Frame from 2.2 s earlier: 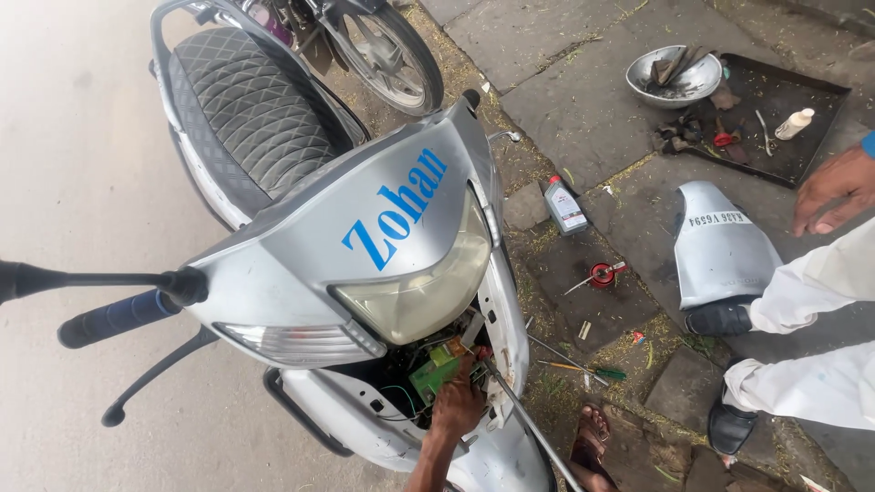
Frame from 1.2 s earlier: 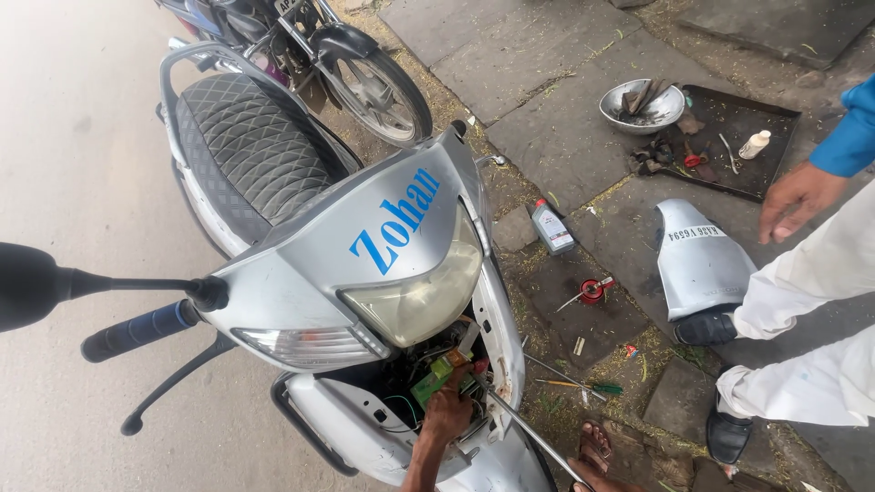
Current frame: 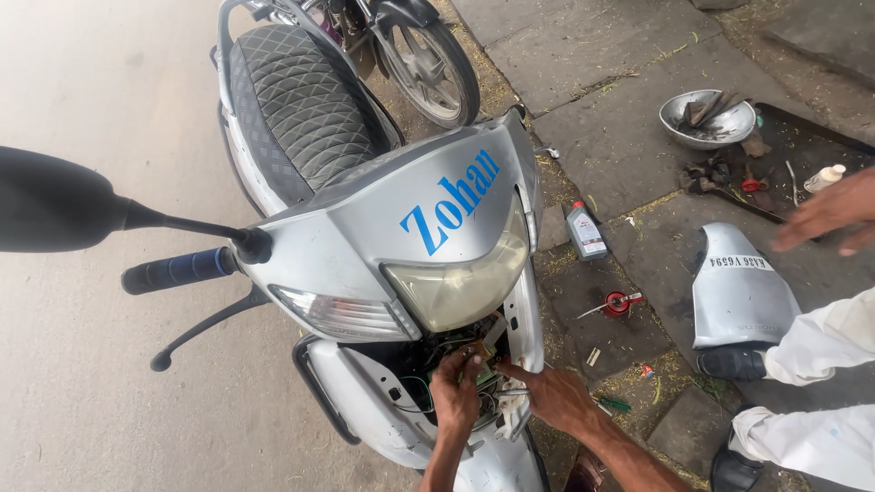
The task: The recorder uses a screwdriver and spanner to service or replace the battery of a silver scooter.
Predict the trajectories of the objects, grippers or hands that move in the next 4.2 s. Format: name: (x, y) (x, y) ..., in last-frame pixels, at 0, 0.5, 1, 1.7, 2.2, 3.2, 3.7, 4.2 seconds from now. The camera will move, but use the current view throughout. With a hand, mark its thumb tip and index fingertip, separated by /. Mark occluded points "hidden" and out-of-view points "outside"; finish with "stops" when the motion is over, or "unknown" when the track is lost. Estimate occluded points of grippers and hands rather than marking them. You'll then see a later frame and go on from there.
long steel T-handle socket spanner: hidden hidden hidden hidden hidden hidden (600, 473) (551, 470)
green scooter battery: (461, 364) (461, 359) (462, 364) (467, 357) (474, 350) (470, 355) (472, 366) (473, 371)
left hand: (478, 360)/(482, 352) (485, 358)/(480, 352) (469, 364)/(475, 363) (491, 363)/(500, 356) (499, 354)/(497, 359) (510, 352)/(497, 362) (508, 354)/(503, 367) (514, 352)/(509, 375)
right hand: (536, 389)/(501, 365) (534, 395)/(503, 364) (534, 397)/(504, 366) (536, 391)/(503, 363) (542, 395)/(500, 372) (545, 396)/(507, 371) (653, 484)/(651, 489) outside

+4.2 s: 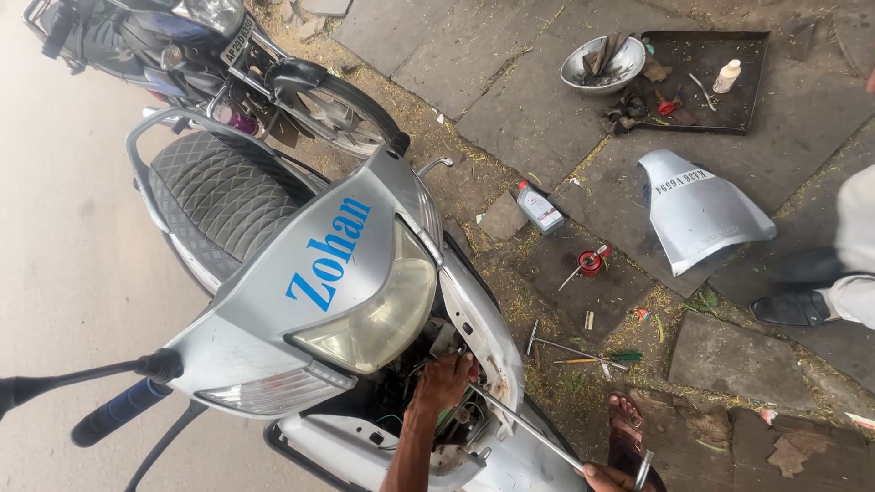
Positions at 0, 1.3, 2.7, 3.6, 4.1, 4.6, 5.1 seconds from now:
long steel T-handle socket spanner: (554, 446) hidden hidden (495, 429) (508, 430) (653, 443) (646, 457)
green scooter battery: (435, 384) (428, 384) (420, 394) (416, 395) (415, 393) (422, 387) (417, 384)
left hand: (466, 352)/(471, 374) (471, 357)/(471, 376) (464, 354)/(462, 379) (460, 356)/(459, 382) (450, 360)/(450, 382) (447, 368)/(450, 363) (452, 362)/(453, 363)

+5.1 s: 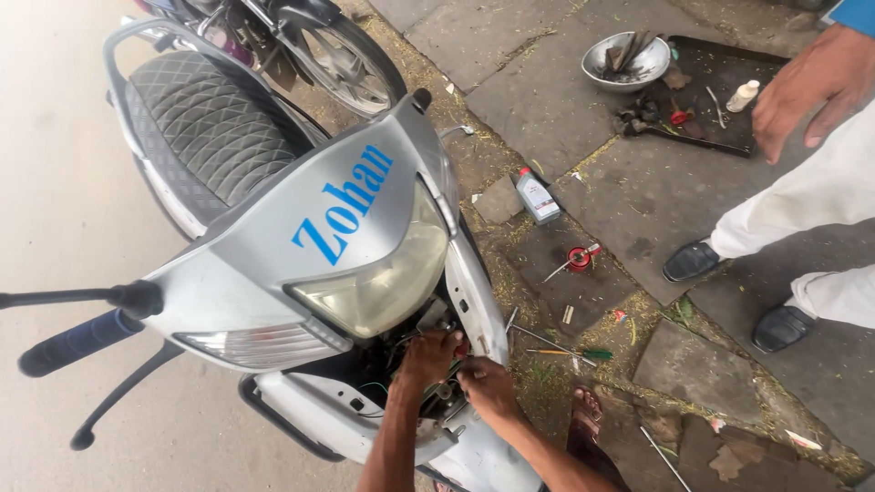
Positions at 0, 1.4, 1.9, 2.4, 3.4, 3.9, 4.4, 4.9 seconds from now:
green scooter battery: (416, 361) (424, 365) (424, 365) (425, 369) (417, 379) stops
right hand: (461, 377)/(457, 374) (463, 365)/(465, 360) (466, 364)/(467, 360) (480, 376)/(481, 367) (467, 356)/(466, 361) (474, 335)/(469, 340) (465, 344)/(463, 345) (467, 369)/(466, 362)

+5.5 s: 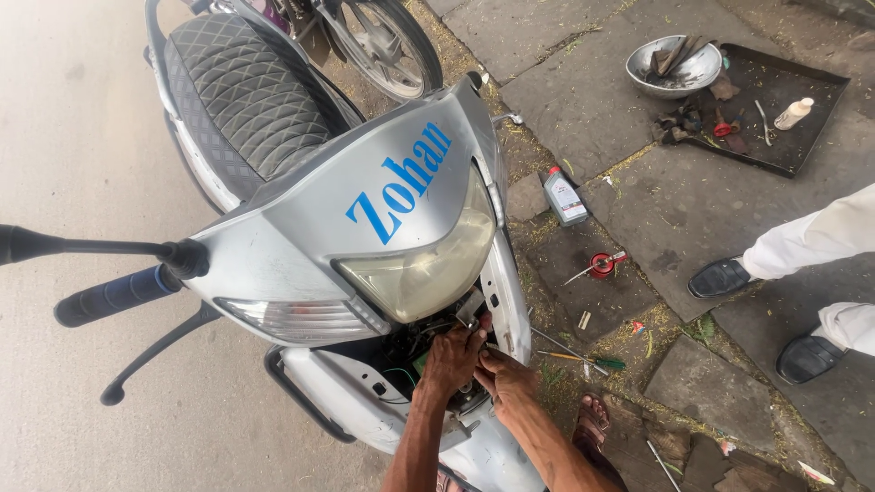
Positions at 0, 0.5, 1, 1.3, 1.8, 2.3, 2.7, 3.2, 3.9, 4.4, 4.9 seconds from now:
left hand: (481, 332)/(476, 346) (484, 333)/(480, 342) (483, 332)/(476, 346) (483, 333)/(478, 337) (483, 333)/(480, 335) (485, 332)/(477, 346) (483, 332)/(477, 344) (477, 357)/(481, 351) (198, 210)/(201, 211) (202, 195)/(207, 211) (199, 203)/(205, 220)
right hand: (484, 357)/(486, 353) (485, 351)/(480, 362) (484, 353)/(479, 363) (489, 351)/(480, 364) (487, 354)/(480, 366) (487, 357)/(479, 365) (487, 356)/(480, 368) (534, 380)/(534, 399) (456, 362)/(423, 347) (465, 412)/(450, 390) (430, 380)/(405, 349)

